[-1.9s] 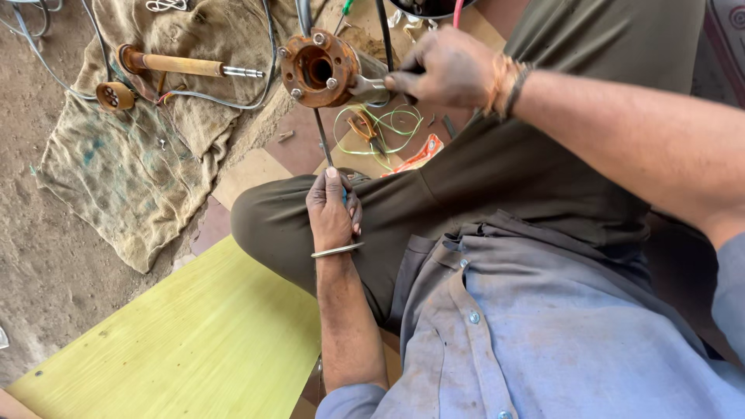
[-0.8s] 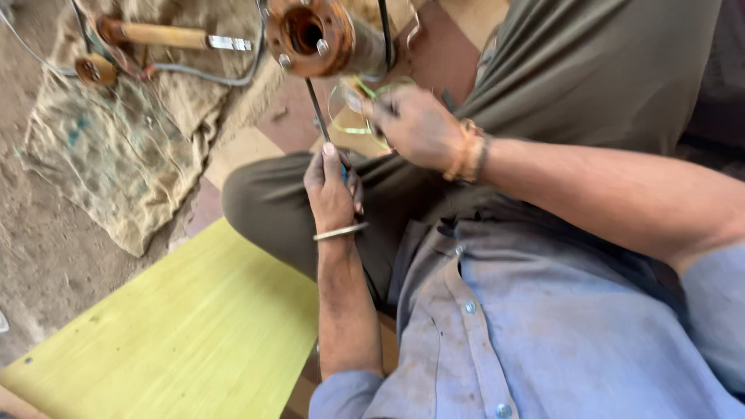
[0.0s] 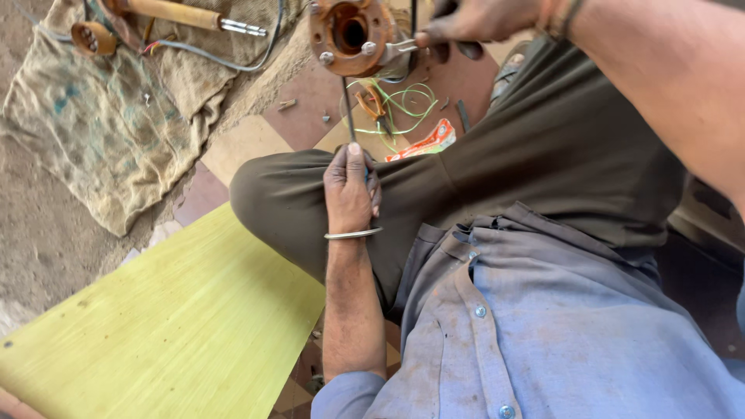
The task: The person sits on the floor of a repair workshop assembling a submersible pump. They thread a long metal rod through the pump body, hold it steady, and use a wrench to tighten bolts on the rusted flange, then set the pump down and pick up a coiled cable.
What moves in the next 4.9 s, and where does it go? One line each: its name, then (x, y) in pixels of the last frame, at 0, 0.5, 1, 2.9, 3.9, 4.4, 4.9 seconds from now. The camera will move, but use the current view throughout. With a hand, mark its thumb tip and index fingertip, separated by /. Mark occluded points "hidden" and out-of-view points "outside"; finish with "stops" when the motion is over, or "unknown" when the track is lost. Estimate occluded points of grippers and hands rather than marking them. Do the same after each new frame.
rusty flanged pump body: (361, 37) (365, 40) (368, 52) (366, 70) (366, 70) (366, 70) (378, 97)
long blue-handled screwdriver: (353, 134) (353, 137) (359, 143) (268, 165) (265, 106) (354, 138) (358, 145)
steel combination wrench: (413, 44) (411, 58) (412, 73) hidden (447, 32) (442, 76) hidden
left hand: (353, 146)/(368, 170) (353, 151)/(368, 176) (361, 153)/(375, 179) (278, 198)/(283, 200) (271, 100)/(259, 104) (360, 159)/(358, 167) (363, 156)/(376, 182)
right hand: (410, 43)/(422, 61) (408, 62)/(416, 62) (414, 77)/(425, 86) outside (447, 41)/(452, 61) (445, 78)/(455, 93) (420, 51)/(440, 72)

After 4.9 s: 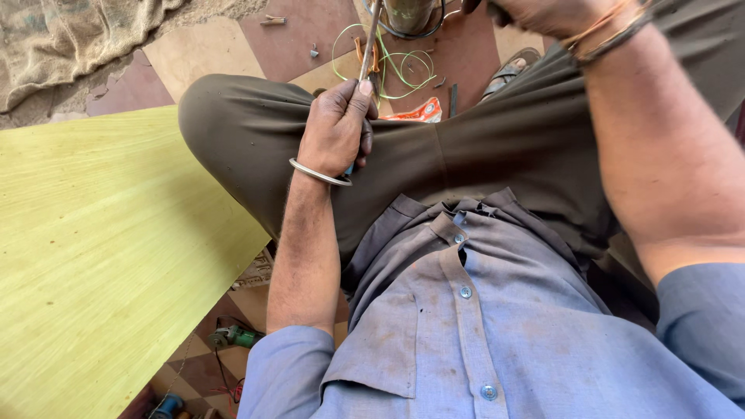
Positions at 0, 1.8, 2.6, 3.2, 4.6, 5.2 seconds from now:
rusty flanged pump body: (410, 14) outside outside hidden (419, 37) (414, 26)
long blue-handled screwdriver: (365, 68) (352, 75) (353, 78) (349, 82) (362, 79) (362, 77)
left hand: (368, 82)/(371, 118) (352, 91)/(360, 122) (354, 91)/(361, 122) (349, 96)/(357, 128) (365, 90)/(369, 124) (364, 93)/(370, 126)
right hand: outside/(475, 19) outside/(408, 5) outside/(406, 25) (630, 126)/(594, 112) (465, 43)/(466, 57) (488, 23)/(491, 35)

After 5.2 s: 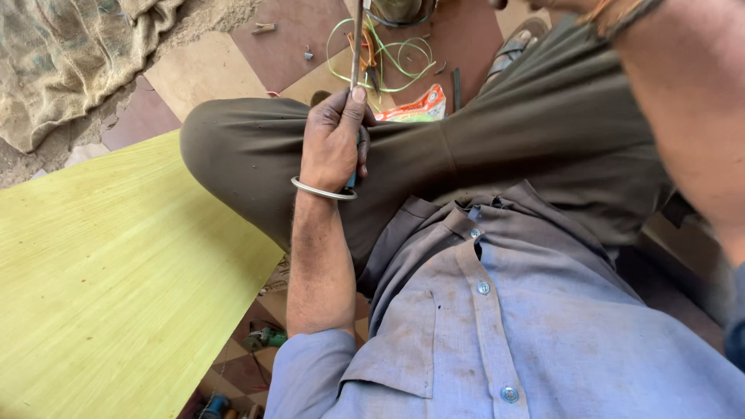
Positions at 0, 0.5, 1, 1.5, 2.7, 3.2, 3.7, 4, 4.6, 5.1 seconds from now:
rusty flanged pump body: (403, 10) (398, 19) (394, 27) (391, 21) (392, 17) (385, 7) (386, 13) (382, 23) (394, 28) (375, 37)
long blue-handled screwdriver: (355, 72) (361, 76) (364, 69) (362, 70) (364, 61) (365, 56) (365, 64) (365, 69) (379, 70) (384, 65)
steel combination wrench: hidden (418, 81) hidden hidden outside (445, 32) (487, 8) outside (434, 57) (437, 39)
left hand: (359, 89)/(370, 123) (356, 83)/(373, 125) (359, 80)/(374, 122) (358, 78)/(374, 119) (363, 72)/(374, 120) (364, 70)/(372, 117) (366, 72)/(372, 121) (363, 77)/(370, 125) (380, 83)/(389, 124) (383, 76)/(399, 117)
right hand: outside/(490, 6) (417, 22)/(405, 44) outside/(474, 17) outside/(468, 27) outside outside/(433, 34) outside outside/(478, 6) (443, 4)/(433, 43) outside

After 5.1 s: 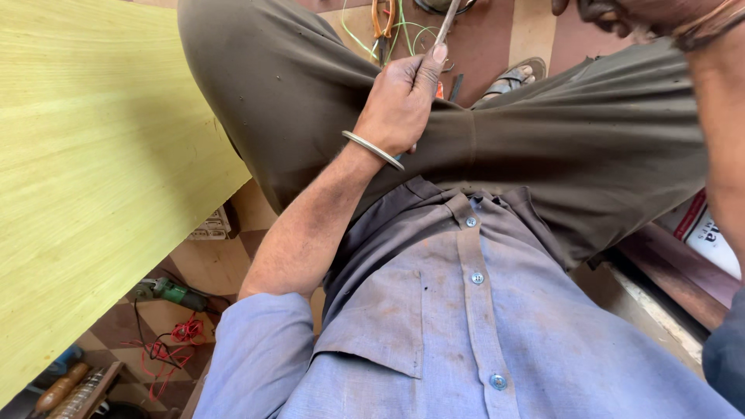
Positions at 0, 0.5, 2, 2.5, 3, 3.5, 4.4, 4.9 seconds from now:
rusty flanged pump body: (442, 6) outside outside outside outside outside outside outside
long blue-handled screwdriver: (442, 37) (443, 30) (440, 30) (440, 37) (433, 85) (436, 86) (447, 46) (463, 36)
steel combination wrench: (498, 34) (511, 16) (513, 21) (551, 5) (562, 2) (556, 19) (524, 9) (560, 50)
left hand: (441, 47)/(431, 96) (445, 45)/(435, 95) (435, 52)/(422, 99) (433, 56)/(421, 108) (424, 102)/(420, 141) (426, 102)/(420, 138) (436, 72)/(433, 114) (453, 68)/(451, 107)
right hand: outside/(563, 19) outside/(507, 19) outside/(499, 34) outside/(529, 42) (550, 1)/(573, 43) (552, 10)/(573, 56) outside/(508, 29) (565, 24)/(543, 61)

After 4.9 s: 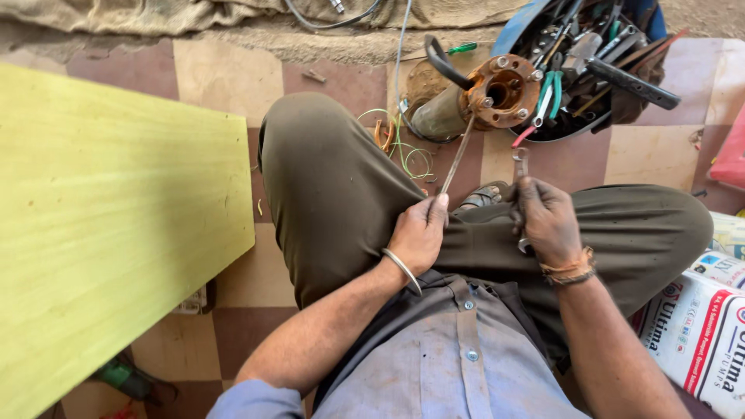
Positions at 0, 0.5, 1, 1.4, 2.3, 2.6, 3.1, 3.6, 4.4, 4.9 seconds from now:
rusty flanged pump body: (482, 100) (485, 101) (485, 101) (485, 101) (485, 110) (483, 111) (485, 108) (481, 111) stops
long blue-handled screwdriver: (452, 175) (428, 105) (397, 15) (431, 0) (421, 153) stops
steel combination wrench: (521, 193) (598, 217) (634, 258) (662, 279) (515, 182) (517, 161) (492, 163) (524, 147) (512, 167) (516, 161)
left hand: (444, 196)/(440, 222) (332, 197)/(323, 200) outside outside (410, 172)/(393, 178) (407, 180)/(394, 185) (410, 171)/(395, 180) (410, 175)/(396, 185) (408, 174)/(392, 183) (408, 173)/(389, 184)
right hand: (524, 177)/(509, 199) (598, 210)/(571, 223) (636, 256)/(599, 261) (665, 276)/(626, 278) (514, 176)/(504, 189) (516, 151)/(510, 170) (496, 149)/(485, 159) (522, 149)/(518, 170) (514, 156)/(503, 175) (507, 153)/(516, 181)

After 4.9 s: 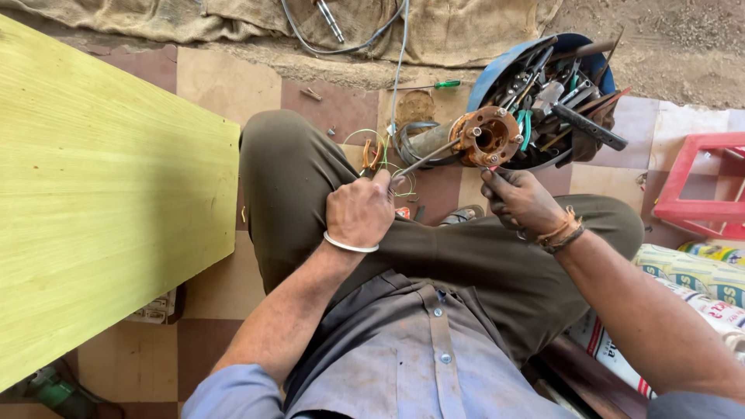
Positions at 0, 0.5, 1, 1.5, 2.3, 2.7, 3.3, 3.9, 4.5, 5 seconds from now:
steel combination wrench: (492, 179) (471, 204) (505, 170) (485, 208) (471, 194) (463, 195) (499, 194) (477, 199) (471, 198) (497, 190)
right hand: (485, 172)/(492, 197) (477, 179)/(462, 189) (499, 170)/(503, 189) (482, 182)/(475, 202) (484, 178)/(467, 198) (480, 180)/(461, 192) (492, 180)/(492, 206) (486, 183)/(475, 207) (476, 195)/(459, 211) (495, 189)/(498, 209)

